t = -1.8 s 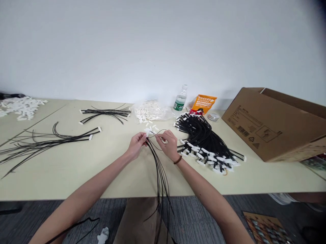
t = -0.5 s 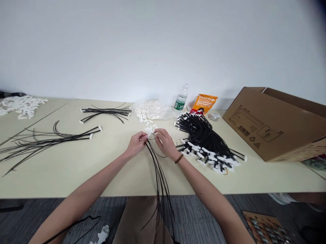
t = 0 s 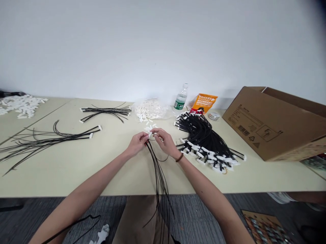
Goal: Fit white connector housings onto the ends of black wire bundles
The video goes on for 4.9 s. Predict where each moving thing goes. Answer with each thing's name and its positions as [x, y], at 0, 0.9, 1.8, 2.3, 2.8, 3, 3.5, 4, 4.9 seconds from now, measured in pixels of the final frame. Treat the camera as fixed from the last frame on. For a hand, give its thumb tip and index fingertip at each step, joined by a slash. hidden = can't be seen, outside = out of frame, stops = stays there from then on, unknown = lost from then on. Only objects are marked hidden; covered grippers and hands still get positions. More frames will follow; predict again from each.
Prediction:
right hand: [156, 136]/[156, 140] [157, 135]/[156, 138] [156, 137]/[155, 139] [156, 137]/[154, 139] [156, 137]/[153, 138] [156, 137]/[155, 140] [155, 136]/[154, 139] [152, 143]/[147, 142] [155, 140]/[150, 141]

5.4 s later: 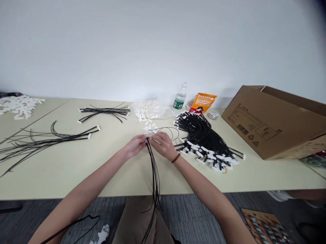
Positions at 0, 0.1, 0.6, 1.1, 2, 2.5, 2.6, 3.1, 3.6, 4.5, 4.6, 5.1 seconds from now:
white connector housing: [148, 134] [148, 134] [148, 134] [143, 131] [143, 130] stops
left hand: [148, 135]/[149, 138] [148, 135]/[149, 137] [148, 135]/[150, 138] [145, 132]/[146, 135] [144, 132]/[144, 134] [144, 132]/[145, 134] [144, 132]/[145, 134] [144, 132]/[145, 134] [141, 131]/[143, 132] stops
right hand: [152, 141]/[149, 141] [152, 141]/[149, 140] [151, 143]/[147, 142] [154, 138]/[154, 131] [153, 140]/[151, 138] [152, 141]/[150, 139] [152, 140]/[151, 139] [158, 134]/[155, 126] [157, 136]/[154, 129] [162, 130]/[163, 131] [164, 129]/[165, 130] [170, 125]/[169, 124]

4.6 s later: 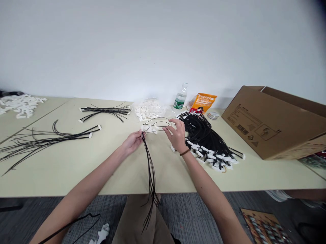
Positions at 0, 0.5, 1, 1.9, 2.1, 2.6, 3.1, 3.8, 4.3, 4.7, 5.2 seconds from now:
right hand: [165, 129]/[165, 129] [170, 125]/[170, 124] [170, 125]/[169, 124] [169, 126]/[168, 124] [169, 126]/[168, 124] [170, 126]/[168, 124] [170, 126]/[168, 125] [170, 128]/[167, 125] [169, 129]/[164, 124] [159, 137]/[159, 134] [161, 130]/[161, 133]

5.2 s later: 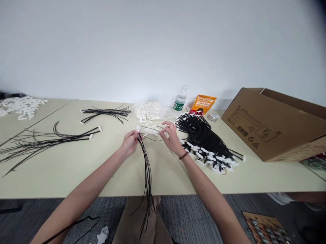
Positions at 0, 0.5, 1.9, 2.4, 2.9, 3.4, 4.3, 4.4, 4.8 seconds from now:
black wire bundle: [148, 166] [147, 166] [147, 167] [149, 172] [148, 172] [148, 172] [148, 173] [149, 173] [151, 174]
white connector housing: [138, 129] [136, 128] [142, 130] [147, 135] [149, 132] [147, 135] [151, 137] stops
left hand: [139, 131]/[139, 133] [137, 130]/[138, 132] [142, 132]/[143, 133] [147, 137]/[148, 139] [148, 136]/[150, 137] [149, 136]/[149, 139] [151, 141]/[151, 142] stops
right hand: [161, 132]/[162, 135] [162, 131]/[163, 135] [166, 128]/[167, 130] [174, 124]/[173, 125] [174, 124]/[172, 124] [172, 126]/[170, 125] [156, 139]/[152, 137] stops

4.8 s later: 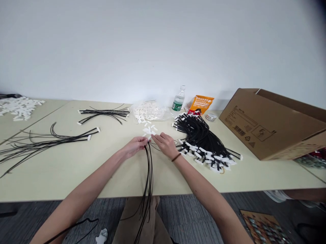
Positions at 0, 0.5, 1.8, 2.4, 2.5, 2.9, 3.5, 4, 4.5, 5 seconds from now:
black wire bundle: [150, 174] [155, 171] [155, 167] [156, 166] [156, 167] stops
white connector housing: [149, 137] [147, 135] [144, 132] [143, 130] [144, 132] [144, 132] [145, 131] [145, 131] [147, 133] [148, 133]
left hand: [150, 140]/[152, 142] [147, 136]/[147, 137] [145, 134]/[146, 134] [144, 134]/[146, 134] [145, 135]/[147, 135] [145, 134]/[147, 135] [146, 135]/[147, 135] [146, 135]/[148, 135] [148, 136]/[149, 138] [149, 138]/[151, 140]
right hand: [155, 139]/[150, 136] [152, 142]/[147, 140] [162, 130]/[159, 130] [187, 117]/[186, 114] [178, 122]/[177, 119] [155, 138]/[154, 137] [157, 137]/[155, 136] [158, 134]/[156, 134] [156, 136]/[153, 136] [155, 136]/[155, 137]

